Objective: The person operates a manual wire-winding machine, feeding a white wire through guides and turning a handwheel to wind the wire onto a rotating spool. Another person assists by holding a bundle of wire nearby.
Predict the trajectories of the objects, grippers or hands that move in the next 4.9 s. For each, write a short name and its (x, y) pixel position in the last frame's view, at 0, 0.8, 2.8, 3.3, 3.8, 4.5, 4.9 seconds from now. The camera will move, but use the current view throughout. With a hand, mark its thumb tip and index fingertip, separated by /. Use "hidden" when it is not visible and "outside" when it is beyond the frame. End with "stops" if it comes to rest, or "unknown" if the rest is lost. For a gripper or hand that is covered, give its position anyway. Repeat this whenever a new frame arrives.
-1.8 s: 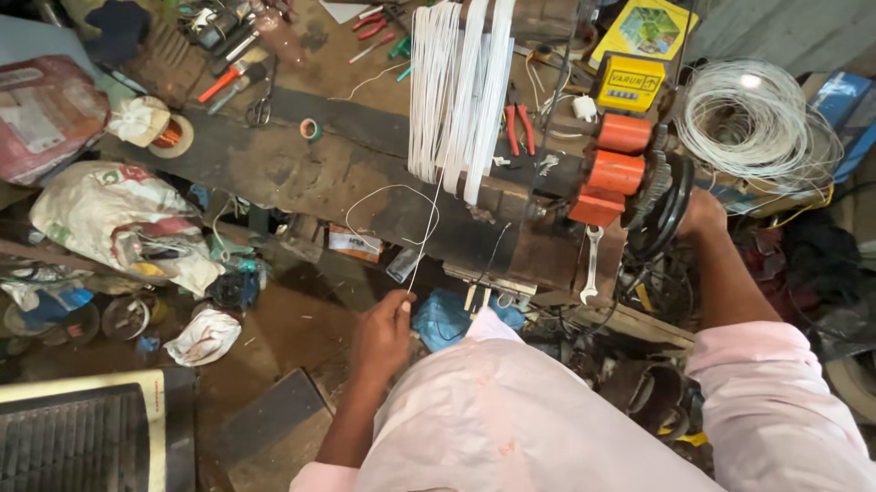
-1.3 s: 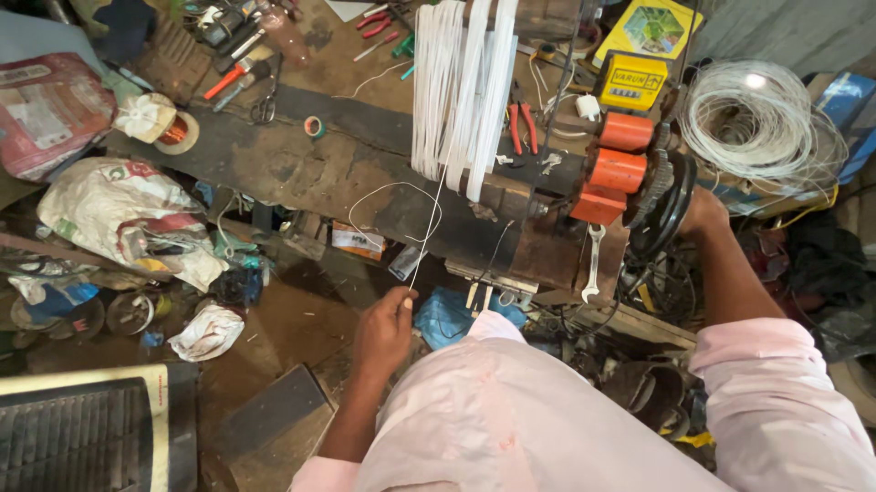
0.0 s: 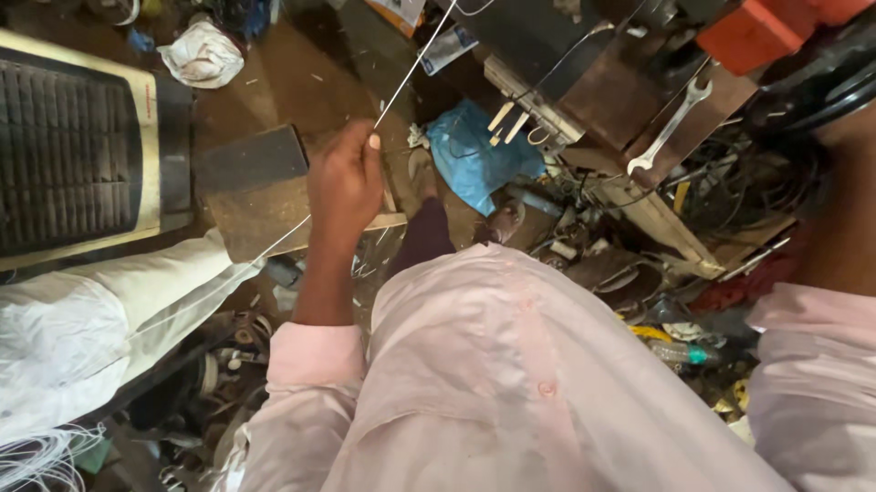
white wire strand: (385, 112) (405, 78) (348, 162) (355, 163) (423, 85) (428, 92) (426, 94)
black handwheel: hidden (859, 53) hidden hidden hidden (810, 76) (817, 75)
left hand: (375, 137)/(375, 128) (389, 108)/(392, 100) (417, 103)/(420, 96) (419, 102)/(423, 96) (405, 127)/(411, 111) (407, 127)/(412, 119) (406, 126)/(411, 118)

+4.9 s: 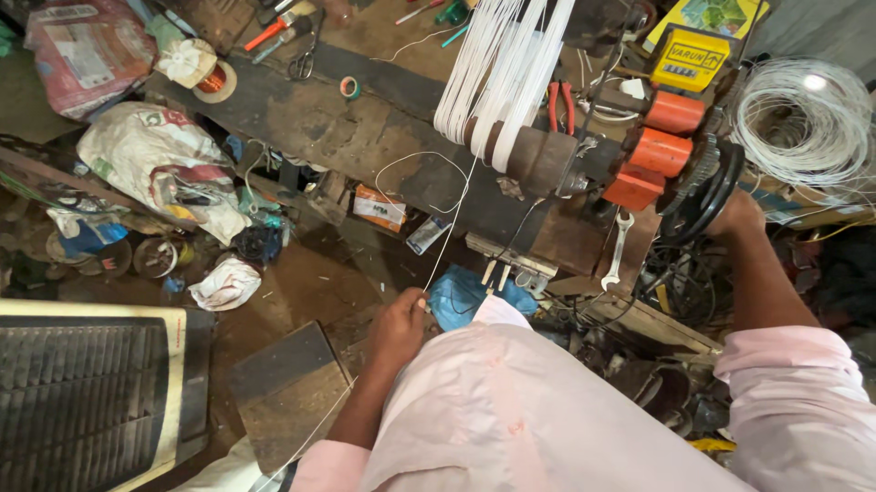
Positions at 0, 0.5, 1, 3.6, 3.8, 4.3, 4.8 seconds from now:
white wire strand: (433, 273) (432, 274) (431, 276) (374, 343) (376, 341) (379, 339) (426, 270)
left hand: (422, 300)/(424, 294) (422, 302)/(425, 296) (421, 302)/(424, 295) (424, 277)/(423, 277) (428, 278)/(426, 276) (427, 281)/(429, 274) (420, 300)/(423, 297)

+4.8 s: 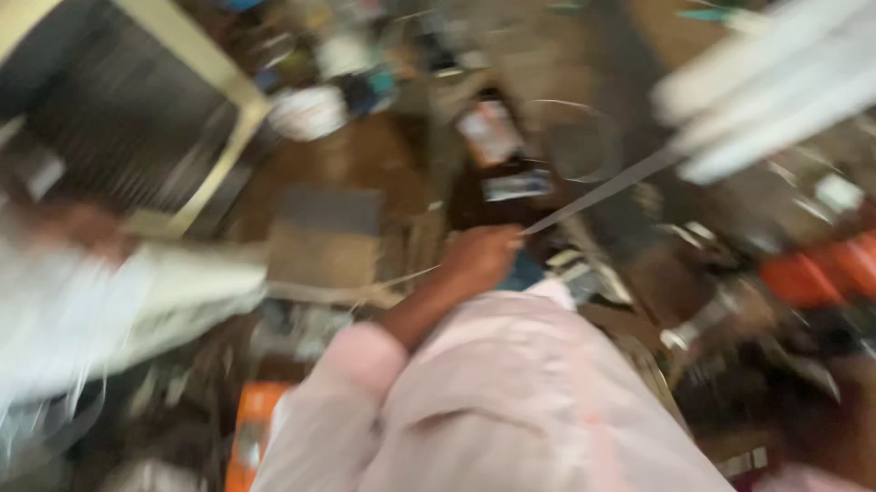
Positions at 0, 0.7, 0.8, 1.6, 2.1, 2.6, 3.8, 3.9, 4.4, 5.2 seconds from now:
right hand: (799, 292)/(828, 288) (803, 338)/(832, 343) (803, 338)/(832, 343) (803, 333)/(831, 338) stops

